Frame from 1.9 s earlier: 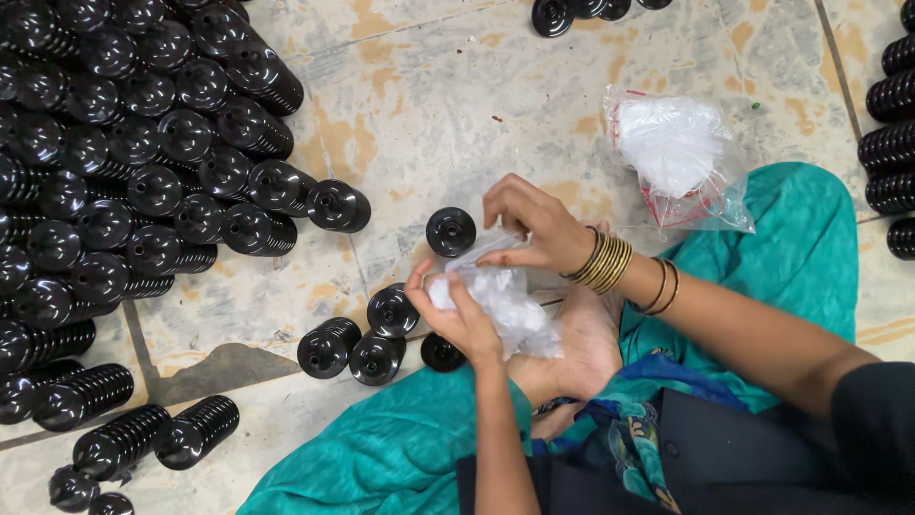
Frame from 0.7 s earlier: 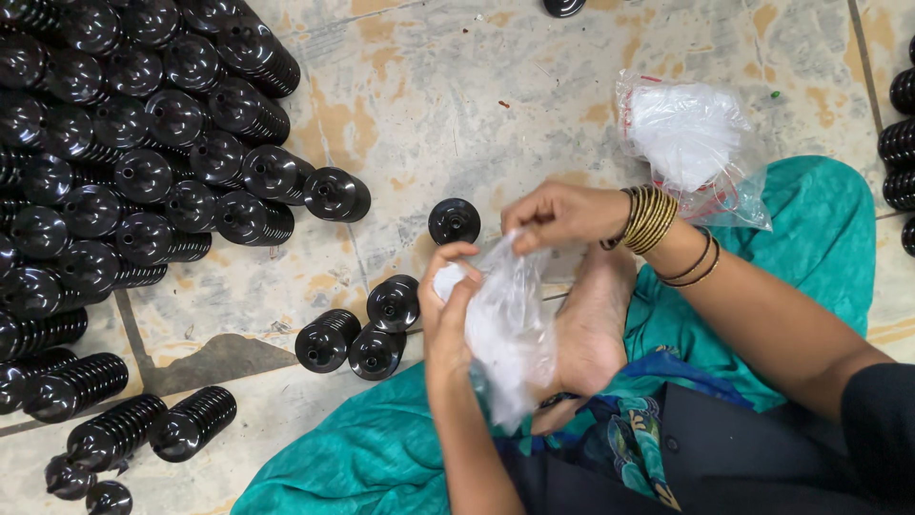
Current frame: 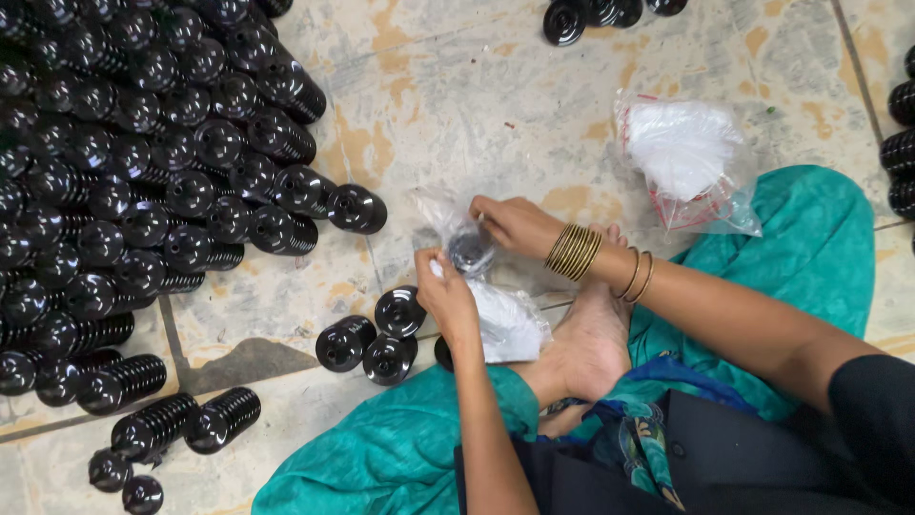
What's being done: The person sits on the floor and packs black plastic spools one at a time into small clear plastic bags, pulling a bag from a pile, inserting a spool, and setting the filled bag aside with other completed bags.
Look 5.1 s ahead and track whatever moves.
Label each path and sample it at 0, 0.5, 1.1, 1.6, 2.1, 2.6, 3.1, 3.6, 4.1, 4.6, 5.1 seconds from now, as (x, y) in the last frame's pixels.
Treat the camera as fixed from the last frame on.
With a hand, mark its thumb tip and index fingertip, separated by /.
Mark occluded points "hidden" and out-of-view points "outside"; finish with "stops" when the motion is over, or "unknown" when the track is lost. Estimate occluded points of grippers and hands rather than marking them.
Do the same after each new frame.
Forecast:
bundle of clear plastic bags: (502, 320) (504, 351) (526, 361) (531, 365) (506, 391) (522, 413) (451, 438) (500, 424) (514, 444) (515, 408) (525, 420)
clear plastic bag: (457, 233) (480, 263) (493, 291) (494, 329) (506, 323) (525, 329) (530, 317) (522, 321) (543, 349) (487, 325) (547, 354)
stack of black plastic spools: (469, 250) (498, 296) (505, 331) (529, 368) (539, 372) (568, 389) (574, 374) (565, 377) (584, 403) (507, 355) (594, 402)
left hand: (441, 258)/(438, 255) (455, 285)/(454, 283) (468, 295)/(466, 296) (449, 304)/(448, 303) (466, 315)/(461, 312) (513, 331)/(504, 319) (497, 342)/(491, 329) (492, 334)/(472, 314) (489, 353)/(487, 331) (480, 318)/(487, 322) (521, 326)/(526, 329)
right hand: (485, 227)/(476, 216) (513, 267)/(495, 259) (519, 274)/(510, 278) (524, 302)/(518, 292) (531, 283)/(532, 278) (541, 325)/(527, 315) (559, 289)/(551, 291) (561, 303)/(546, 282) (585, 308)/(581, 308) (556, 354)/(554, 346) (544, 341)/(536, 332)

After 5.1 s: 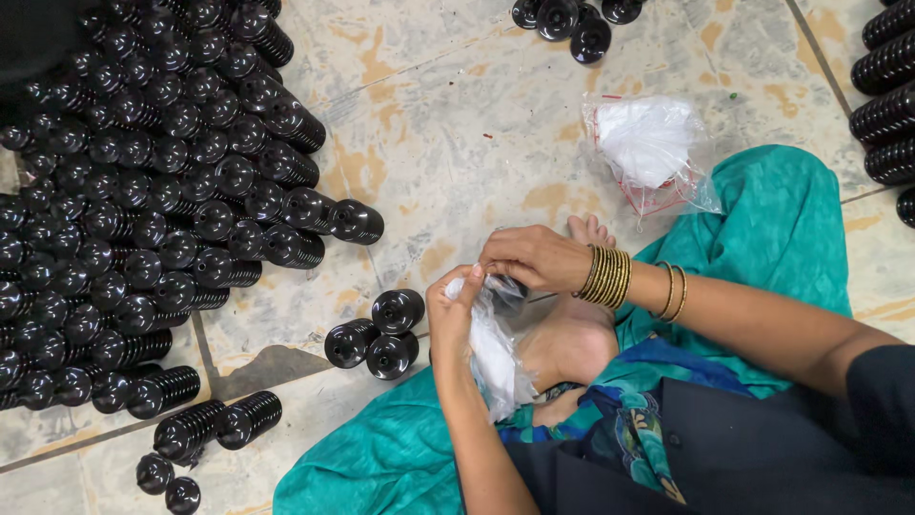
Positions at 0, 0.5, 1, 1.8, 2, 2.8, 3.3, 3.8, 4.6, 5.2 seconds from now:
bundle of clear plastic bags: (490, 351) (498, 338) (504, 336) (504, 350) (503, 345) (512, 336) (519, 358) (501, 345) (510, 339) (518, 334)
clear plastic bag: (502, 289) (517, 290) (519, 269) (488, 238) (486, 237) (487, 238) (489, 251) (486, 282) (505, 273) (501, 272)
stack of black plastic spools: (505, 289) (521, 291) (525, 273) (488, 239) (487, 237) (489, 230) (490, 250) (487, 283) (514, 274) (507, 277)
left hand: (481, 270)/(487, 274) (480, 264)/(486, 272) (492, 268)/(490, 269) (478, 286)/(475, 279) (469, 277)/(467, 275) (461, 284)/(455, 286) (493, 285)/(491, 284) (461, 269)/(464, 264) (472, 271)/(470, 271) (477, 269)/(466, 258)
right hand: (492, 273)/(486, 266) (500, 273)/(495, 260) (522, 295)/(499, 246) (505, 239)/(500, 233) (505, 238)/(498, 233) (502, 222)/(493, 223) (500, 267)/(489, 222) (499, 280)/(486, 254) (513, 258)/(504, 245) (504, 252)/(497, 248)

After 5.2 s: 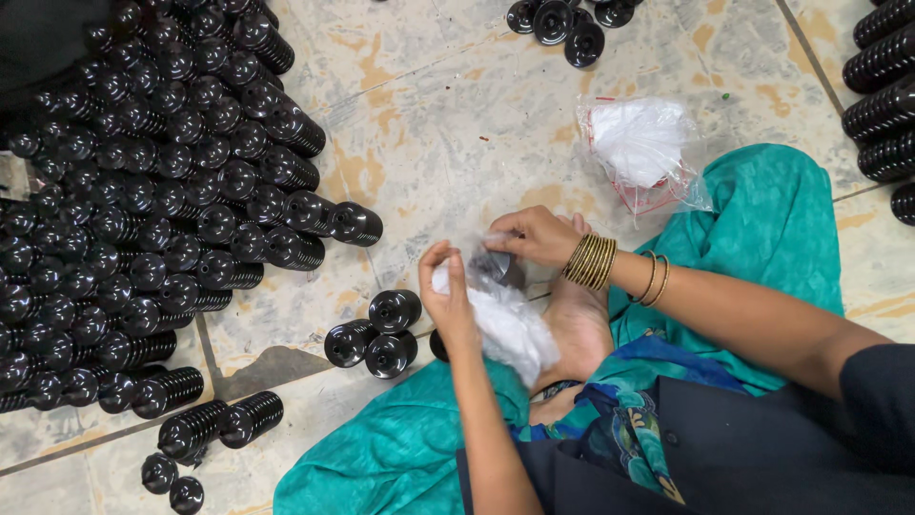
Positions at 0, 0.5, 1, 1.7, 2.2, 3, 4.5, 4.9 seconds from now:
bundle of clear plastic bags: (506, 323) (506, 337) (472, 351) (490, 359) (486, 363) (508, 367) (513, 363) (520, 358)
clear plastic bag: (490, 263) (487, 275) (492, 273) (520, 259) (490, 315) (491, 275) (509, 286) (509, 291)
stack of black plastic spools: (496, 267) (491, 281) (495, 275) (520, 259) (492, 316) (491, 273) (511, 288) (514, 297)
left hand: (466, 260)/(456, 249) (471, 266)/(463, 268) (461, 279)/(459, 265) (471, 286)/(471, 302) (446, 282)/(450, 287) (479, 284)/(485, 285) (489, 284)/(491, 290) (485, 280)/(485, 285)
right hand: (494, 244)/(487, 240) (497, 263)/(493, 253) (504, 260)/(492, 252) (525, 243)/(528, 249) (519, 293)/(517, 286) (516, 313)/(513, 304) (502, 290)/(484, 264) (502, 286)/(490, 271)

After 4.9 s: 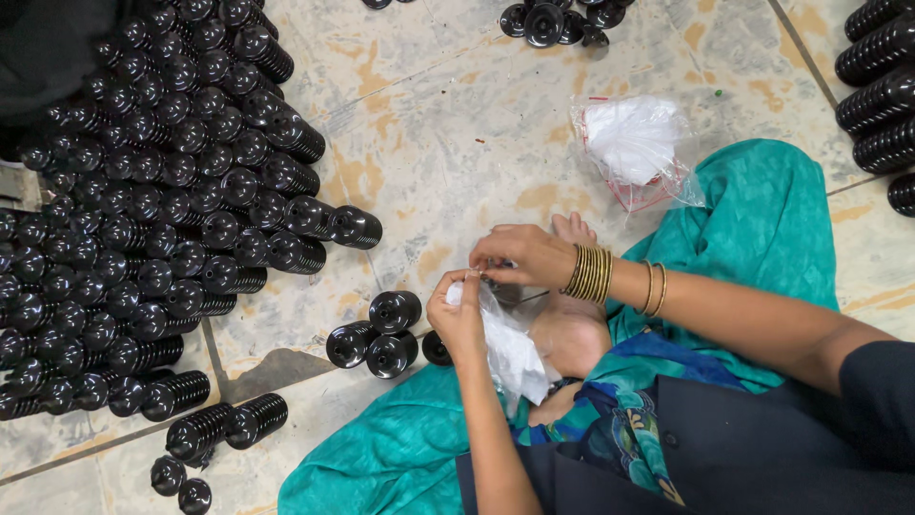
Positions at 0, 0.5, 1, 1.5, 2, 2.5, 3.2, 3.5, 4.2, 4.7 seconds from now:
bundle of clear plastic bags: (509, 349) (451, 357) (506, 344) (508, 343) (508, 353) (497, 363) (501, 311) (511, 301) (524, 331) (522, 334)
clear plastic bag: (496, 283) (499, 284) (491, 285) (504, 282) (479, 271) (474, 270) (508, 239) (514, 230) (512, 256) (511, 255)
stack of black plastic spools: (502, 289) (502, 288) (494, 285) (508, 282) (479, 269) (474, 269) (513, 237) (517, 229) (515, 257) (514, 256)
left hand: (473, 272)/(473, 277) (486, 279)/(481, 268) (469, 275)/(468, 278) (483, 276)/(480, 272) (470, 276)/(468, 279) (460, 282)/(457, 283) (486, 231)/(487, 232) (492, 222)/(489, 223) (493, 251)/(492, 253) (494, 249)/(488, 251)
right hand: (489, 277)/(476, 263) (492, 282)/(493, 269) (488, 277)/(477, 264) (492, 276)/(491, 263) (490, 281)/(489, 271) (501, 275)/(501, 266) (492, 212)/(489, 212) (507, 211)/(485, 197) (508, 249)/(493, 230) (508, 247)/(491, 228)

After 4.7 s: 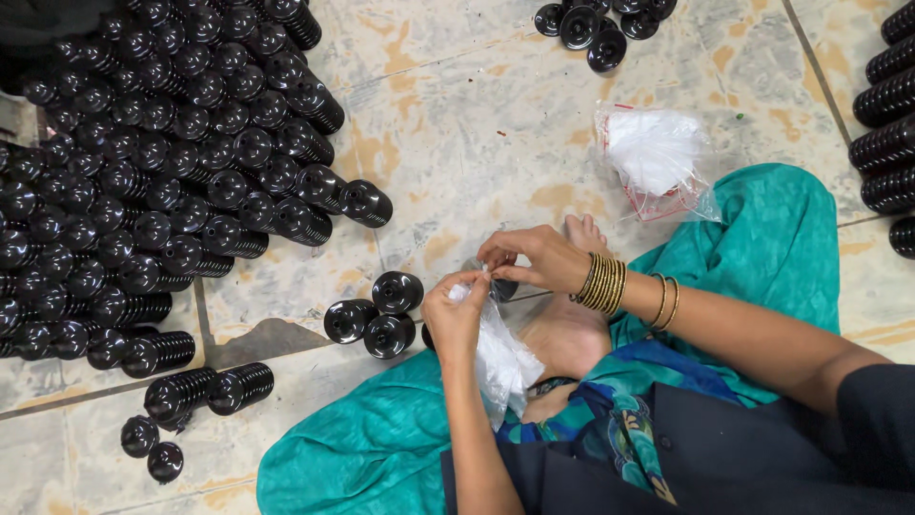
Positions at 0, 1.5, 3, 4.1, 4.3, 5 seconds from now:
bundle of clear plastic bags: (500, 355) (446, 331) hidden (396, 427) (369, 404) (413, 377)
clear plastic bag: (499, 282) (468, 251) (584, 246) hidden hidden hidden
stack of black plastic spools: (502, 283) (468, 250) (585, 248) hidden hidden hidden
stack of black plastic spools: (396, 293) (396, 293) (396, 293) (396, 293) (364, 281) (439, 199)
short stack of black spools: (429, 335) (429, 335) (429, 335) (429, 335) (429, 335) (437, 289)
left hand: (484, 274)/(478, 275) (468, 248)/(463, 248) (562, 241)/(556, 231) (322, 367)/(293, 362) (325, 348)/(285, 328) (380, 309)/(371, 301)
right hand: (497, 275)/(484, 255) (476, 248)/(473, 238) (602, 246)/(606, 236) (502, 288)/(472, 259) (402, 315)/(349, 287) (453, 302)/(442, 271)

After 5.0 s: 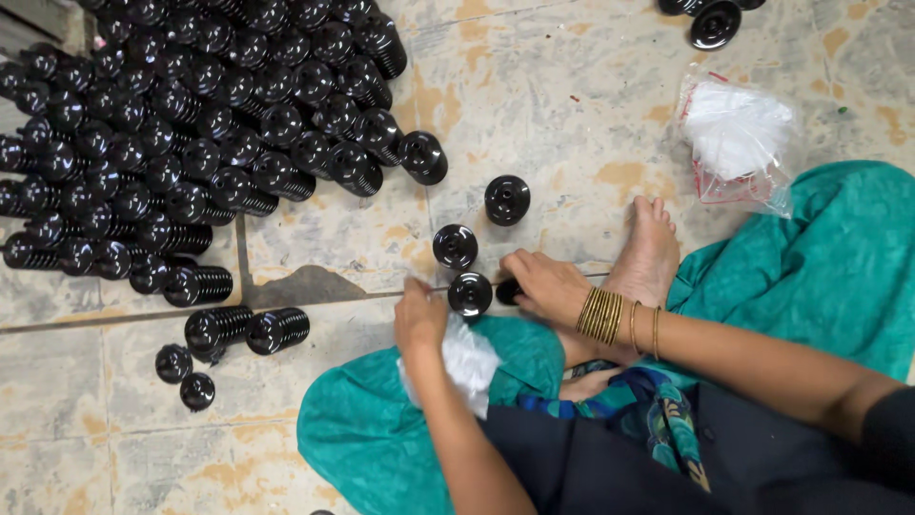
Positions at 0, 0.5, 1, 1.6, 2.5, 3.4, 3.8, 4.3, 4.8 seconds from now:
bundle of clear plastic bags: (463, 363) (545, 341) (551, 340) (540, 316) (581, 291) (582, 287) (615, 283) (635, 287) (650, 301)
stack of black plastic spools: (469, 295) (545, 259) (545, 230) (532, 193) (580, 214) (587, 194) (625, 191) stops
clear plastic bag: hidden hidden hidden hidden hidden hidden hidden (617, 239) (604, 268)
left hand: (438, 295)/(428, 286) (508, 262)/(503, 256) (525, 255)/(529, 251) (514, 231)/(518, 232) (536, 242)/(515, 223) (535, 230)/(529, 238) (589, 219)/(580, 215) (606, 216)/(601, 230) (613, 218)/(607, 236)
right hand: (516, 301)/(509, 271) (551, 272)/(540, 247) (562, 245)/(548, 227) (555, 210)/(531, 200) (592, 220)/(577, 192) (593, 209)/(581, 195) (625, 221)/(612, 199) (644, 203)/(629, 194) (643, 203)/(630, 203)

